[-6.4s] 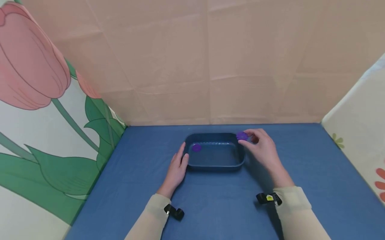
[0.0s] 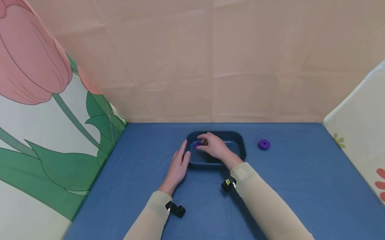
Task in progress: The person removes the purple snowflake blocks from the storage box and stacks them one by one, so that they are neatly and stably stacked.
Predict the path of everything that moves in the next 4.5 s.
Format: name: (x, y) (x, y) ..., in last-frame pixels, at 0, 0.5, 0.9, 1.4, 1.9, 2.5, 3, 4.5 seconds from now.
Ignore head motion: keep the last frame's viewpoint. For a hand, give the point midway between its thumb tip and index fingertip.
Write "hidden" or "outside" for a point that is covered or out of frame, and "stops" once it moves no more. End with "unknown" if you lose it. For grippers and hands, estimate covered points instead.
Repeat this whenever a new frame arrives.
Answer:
purple snowflake block: (197, 145) (197, 145) (197, 145) (198, 146) (199, 147) (200, 148) (200, 147) (215, 139)
right hand: (204, 143) (205, 145) (205, 146) (205, 147) (205, 149) (206, 148) (206, 148) (221, 140)

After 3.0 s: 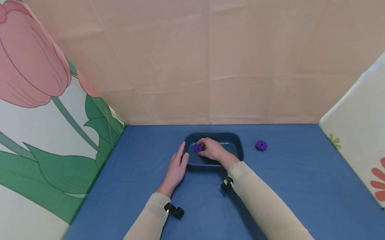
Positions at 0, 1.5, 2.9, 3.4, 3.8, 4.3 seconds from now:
purple snowflake block: (199, 149) (212, 140) (253, 132) (262, 134) (264, 138) (263, 142)
right hand: (204, 149) (219, 141) (259, 132) (269, 134) (270, 138) (270, 142)

